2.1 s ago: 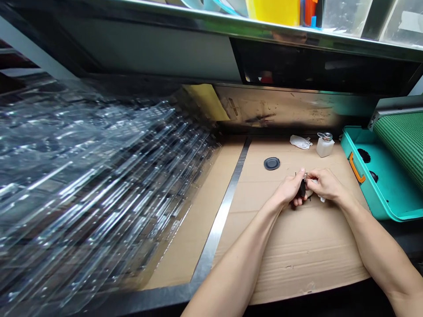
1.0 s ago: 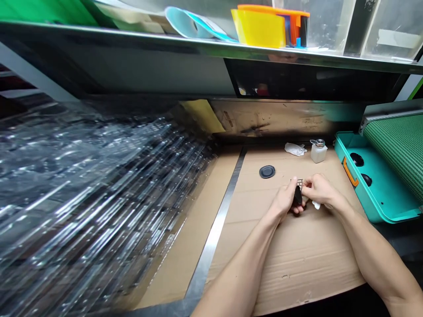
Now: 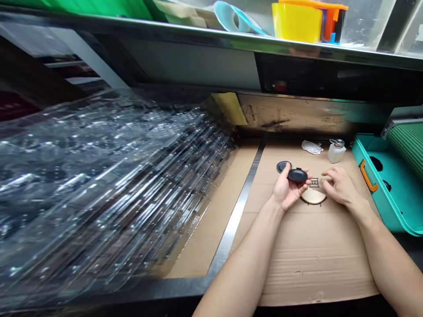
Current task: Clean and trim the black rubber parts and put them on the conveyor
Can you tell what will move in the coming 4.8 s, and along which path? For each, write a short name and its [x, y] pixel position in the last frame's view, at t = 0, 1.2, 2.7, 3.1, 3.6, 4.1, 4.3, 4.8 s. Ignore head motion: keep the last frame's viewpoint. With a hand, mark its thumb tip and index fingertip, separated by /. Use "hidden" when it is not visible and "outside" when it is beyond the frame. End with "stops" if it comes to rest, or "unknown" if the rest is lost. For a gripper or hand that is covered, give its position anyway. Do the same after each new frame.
black oval rubber part: [297, 175] [297, 190] [271, 201] stops
black oval rubber part: [387, 186] [387, 186] [347, 171] [300, 178] [301, 180] [302, 179] [306, 180] [304, 177]
cream half-round sponge: [313, 196] [322, 179] hidden [329, 169] [307, 175] [308, 178] [319, 172] [314, 183]
left hand: [289, 164]/[307, 170] [299, 179]/[298, 184] [358, 176]/[353, 168] [293, 167]/[302, 167] [300, 171]/[309, 169] [301, 171]/[309, 170] [299, 171]/[307, 170] [299, 170]/[306, 167]

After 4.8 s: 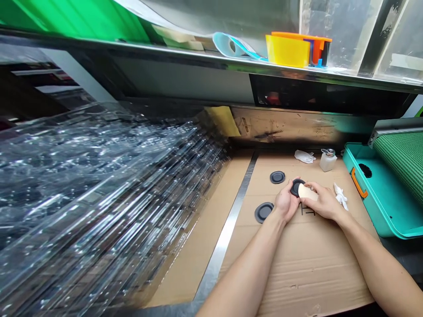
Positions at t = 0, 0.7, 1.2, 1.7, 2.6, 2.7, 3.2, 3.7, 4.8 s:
black oval rubber part: [297, 187] [301, 188] [302, 194] [297, 191] [298, 192] [299, 191] [296, 186] [296, 185] [311, 195]
cream half-round sponge: [307, 192] [307, 197] [309, 184] [305, 186] [307, 187] [309, 184] [321, 181] [314, 187] [314, 187]
small white cloth: [341, 197] [341, 197] [341, 197] [341, 197] [341, 197] [341, 197] [341, 197] [336, 202] [334, 152]
left hand: [292, 179]/[299, 176] [297, 181]/[303, 180] [298, 183]/[306, 183] [294, 182]/[303, 180] [294, 180]/[305, 179] [296, 181]/[307, 181] [289, 179]/[301, 178] [287, 178]/[303, 180] [306, 181]/[318, 187]
right hand: [304, 197]/[303, 185] [307, 192]/[304, 190] [306, 185]/[308, 180] [303, 188]/[306, 181] [305, 187]/[308, 177] [305, 186]/[308, 176] [317, 181]/[319, 175] [335, 186]/[335, 187] [335, 148]/[334, 150]

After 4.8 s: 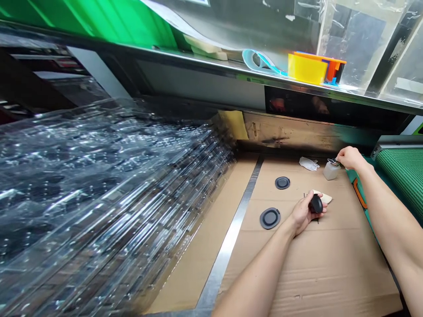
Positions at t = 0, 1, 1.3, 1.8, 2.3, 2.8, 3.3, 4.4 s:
black oval rubber part: [316, 204] [311, 207] [312, 210] [313, 211] [315, 214] [314, 215] [296, 196] [312, 209]
small white cloth: [339, 163] hidden hidden hidden hidden hidden [337, 220] [333, 223]
left hand: [312, 189]/[322, 196] [309, 191]/[316, 205] [312, 192]/[317, 205] [314, 194]/[318, 207] [319, 197]/[320, 210] [314, 196]/[317, 206] [291, 190]/[300, 191] [308, 193]/[319, 206]
right hand: [339, 159]/[338, 161] [315, 202]/[314, 204] [316, 201]/[314, 206] [318, 204]/[317, 209] [321, 207]/[319, 212] [324, 206]/[323, 211] [322, 202]/[319, 206] [316, 203]/[314, 205]

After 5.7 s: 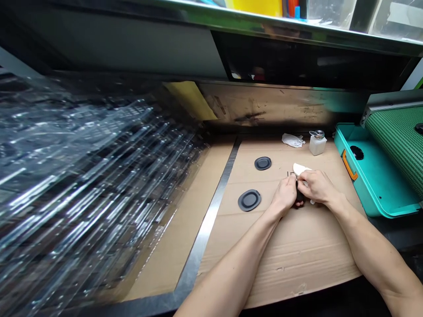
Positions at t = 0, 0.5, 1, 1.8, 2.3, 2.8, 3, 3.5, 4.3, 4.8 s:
black oval rubber part: [299, 191] [295, 188] [283, 178] [280, 176] [282, 176] [288, 178] [290, 179] [293, 180] [290, 180] [291, 183]
small white cloth: [313, 202] [311, 201] [314, 198] [319, 193] [319, 193] [319, 180] [322, 148] [314, 134] [297, 186] hidden
left hand: [296, 173]/[302, 187] [290, 174]/[299, 179] [281, 172]/[291, 173] [275, 171]/[286, 170] [276, 165]/[287, 171] [283, 165]/[292, 173] [284, 165]/[293, 173] [287, 165]/[294, 172] [285, 164]/[296, 175] [287, 166]/[297, 181]
right hand: [300, 183]/[301, 186] [302, 181]/[301, 183] [310, 171]/[311, 163] [300, 174]/[302, 164] [311, 169]/[314, 162] [322, 169]/[319, 167] [331, 143]/[328, 139] [326, 133]/[323, 134] [299, 169]/[300, 171] [298, 176]/[295, 178]

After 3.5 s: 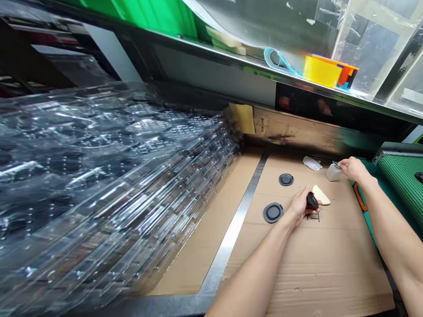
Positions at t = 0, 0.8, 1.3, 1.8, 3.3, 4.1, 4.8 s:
black oval rubber part: [312, 201] [310, 201] [311, 204] [312, 207] [313, 207] [301, 196] [304, 195]
small white cloth: [338, 166] [335, 206] hidden hidden hidden [338, 223] [338, 223]
left hand: [308, 186]/[313, 194] [308, 186]/[315, 197] [310, 188]/[316, 203] [311, 189]/[315, 205] [314, 192]/[315, 204] [297, 188]/[306, 191] [301, 187]/[307, 182]
right hand: [342, 165]/[338, 165] [321, 193]/[319, 194] [318, 198]/[314, 200] [316, 200]/[312, 200] [317, 200]/[313, 202] [318, 198]/[318, 194] [308, 203]/[306, 193]

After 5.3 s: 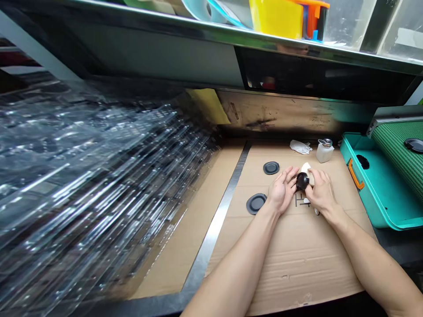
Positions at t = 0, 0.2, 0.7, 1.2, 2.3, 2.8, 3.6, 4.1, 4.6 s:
black oval rubber part: [302, 181] [292, 188] [283, 188] [290, 186] [296, 184] [296, 186] [291, 181] [291, 179] [293, 183]
cream half-round sponge: [306, 169] [300, 176] [296, 191] [298, 185] [305, 186] [300, 176] [323, 175] [328, 177] [328, 177]
small white cloth: [311, 204] [311, 204] [311, 204] [311, 204] [311, 204] [311, 204] [311, 204] [308, 202] [312, 187]
left hand: [285, 171]/[293, 166] [291, 170]/[300, 166] [272, 164]/[285, 178] [290, 173]/[300, 172] [291, 172]/[301, 173] [290, 174]/[302, 174] [287, 173]/[292, 170] [304, 184]/[288, 161] [304, 182]/[298, 179]
right hand: [306, 183]/[305, 172] [301, 186]/[300, 172] [294, 199]/[291, 181] [299, 187]/[298, 175] [305, 184]/[301, 180] [301, 179]/[300, 171] [326, 174]/[326, 174] [305, 194]/[311, 196] [313, 187]/[314, 188]

